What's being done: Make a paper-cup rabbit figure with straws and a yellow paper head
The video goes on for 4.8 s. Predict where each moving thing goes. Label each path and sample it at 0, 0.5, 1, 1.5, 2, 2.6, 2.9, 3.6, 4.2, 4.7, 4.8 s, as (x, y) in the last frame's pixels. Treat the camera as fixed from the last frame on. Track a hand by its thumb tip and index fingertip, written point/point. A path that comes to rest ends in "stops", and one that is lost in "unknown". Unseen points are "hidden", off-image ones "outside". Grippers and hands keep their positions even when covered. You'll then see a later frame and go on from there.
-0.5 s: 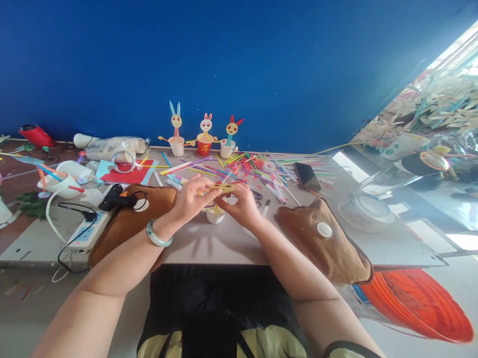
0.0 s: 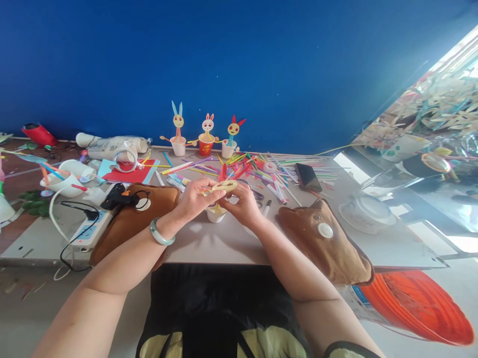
left hand: (224, 190)/(221, 191) (224, 191)/(221, 194) (227, 198)/(226, 196) (227, 198)/(225, 198) (225, 197)/(225, 196) (224, 196)/(224, 193) (223, 196)/(224, 192) (223, 195)/(224, 189) (223, 198)/(220, 195) (223, 205)/(220, 191) (223, 205)/(220, 191)
right hand: (217, 198)/(222, 200) (225, 193)/(229, 187) (232, 188)/(236, 195) (229, 184)/(232, 190) (220, 178)/(222, 185) (222, 163)/(222, 181) (227, 173)/(234, 182) (244, 168)/(237, 177) (246, 173)/(249, 185) (251, 171)/(250, 190) (251, 172)/(246, 185)

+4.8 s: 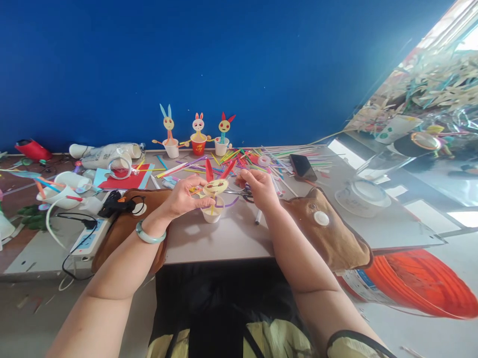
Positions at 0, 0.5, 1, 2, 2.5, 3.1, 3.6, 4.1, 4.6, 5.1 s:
left hand: (216, 203)/(213, 190) (217, 204)/(212, 192) (217, 203)/(212, 193) (214, 197)/(209, 195) stops
right hand: (241, 168)/(238, 181) (241, 170)/(246, 178) (252, 162)/(241, 164) (212, 197)/(214, 192) (211, 195)/(209, 193) (210, 196)/(212, 199) (209, 196)/(210, 198) (208, 195)/(210, 196) (211, 197)/(213, 197) (210, 198)/(215, 200)

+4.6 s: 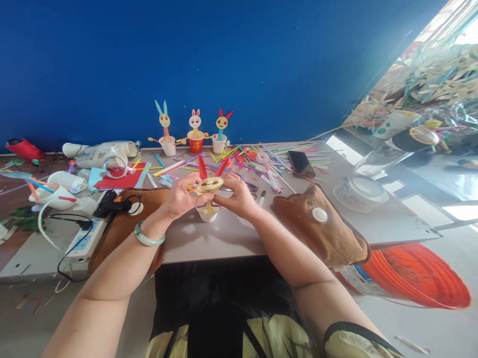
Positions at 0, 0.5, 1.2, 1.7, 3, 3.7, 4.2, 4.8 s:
paper-cup rabbit with yellow head, long red ears and purple straw arms: (209, 194) (210, 193) (209, 193) (210, 194) (207, 193) (215, 201) (217, 213) (217, 218)
left hand: (214, 195)/(207, 192) (213, 192)/(213, 190) (214, 192)/(211, 192) (216, 194)/(212, 191) (212, 191)/(213, 186) (218, 209)/(212, 188) (212, 211)/(210, 205) (209, 212)/(216, 217)
right hand: (208, 196)/(211, 195) (207, 196)/(212, 198) (207, 195)/(212, 198) (209, 198)/(211, 199) (206, 198)/(212, 200) (213, 198)/(211, 197) (221, 202)/(215, 201) (224, 207)/(216, 207)

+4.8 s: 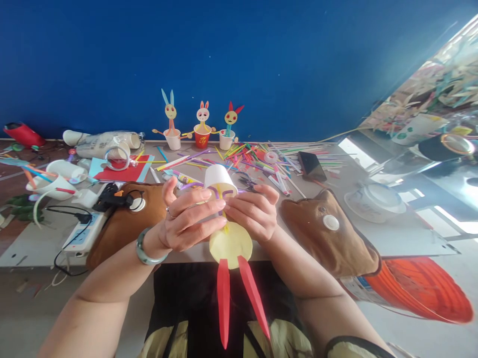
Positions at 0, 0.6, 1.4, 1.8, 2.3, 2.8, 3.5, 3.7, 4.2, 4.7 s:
paper-cup rabbit with yellow head, long red ears and purple straw arms: (226, 223) (227, 224) (229, 233) (229, 231) (228, 230) (226, 226) stops
left hand: (217, 216)/(224, 222) (223, 222)/(227, 230) (219, 220)/(220, 234) (221, 221)/(226, 232) (221, 226)/(223, 230) (218, 228)/(218, 230) (223, 227)/(224, 230) (221, 222)/(225, 228) (221, 221)/(225, 219) (217, 219)/(226, 220)

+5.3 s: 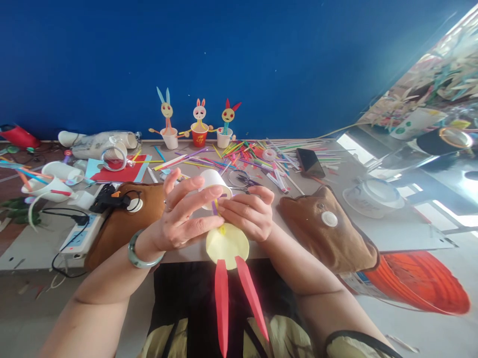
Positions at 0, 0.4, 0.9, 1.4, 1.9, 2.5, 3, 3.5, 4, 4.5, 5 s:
paper-cup rabbit with yellow head, long red ears and purple straw arms: (223, 224) (222, 224) (222, 223) (220, 217) (223, 226) (224, 232) (224, 233) (224, 232) (224, 230) (224, 229) (210, 201)
left hand: (216, 219)/(222, 221) (220, 221)/(222, 218) (219, 222)/(224, 221) (217, 220)/(223, 218) (220, 228)/(211, 211) (220, 232)/(211, 224) (217, 225)/(205, 214) (216, 227)/(203, 212) (215, 226)/(204, 214) (216, 229)/(211, 222) (218, 201)/(216, 198)
right hand: (228, 215)/(219, 214) (230, 215)/(219, 214) (229, 213)/(218, 213) (226, 210)/(217, 210) (234, 218)/(222, 215) (236, 222)/(224, 222) (233, 220)/(221, 220) (232, 219)/(220, 216) (234, 219)/(222, 217) (233, 219)/(222, 219) (214, 202)/(218, 200)

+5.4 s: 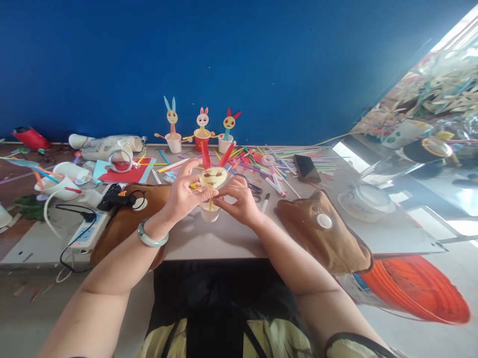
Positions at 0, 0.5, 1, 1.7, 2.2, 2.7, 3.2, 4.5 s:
paper-cup rabbit with yellow head, long red ears and purple straw arms: (212, 188) (213, 186) (215, 185) (221, 189) (222, 182) stops
left hand: (218, 191)/(214, 182) (215, 186)/(211, 182) (191, 160)/(200, 164) (191, 172)/(191, 173) (185, 164)/(187, 166) (196, 158)/(193, 153) (172, 220)/(158, 209) (140, 216)/(141, 209)
right hand: (213, 198)/(216, 199) (214, 195)/(217, 197) (215, 192)/(217, 193) (223, 196)/(225, 197) (224, 190)/(225, 191) (241, 172)/(241, 178) (287, 159)/(269, 167) (206, 224)/(205, 220)

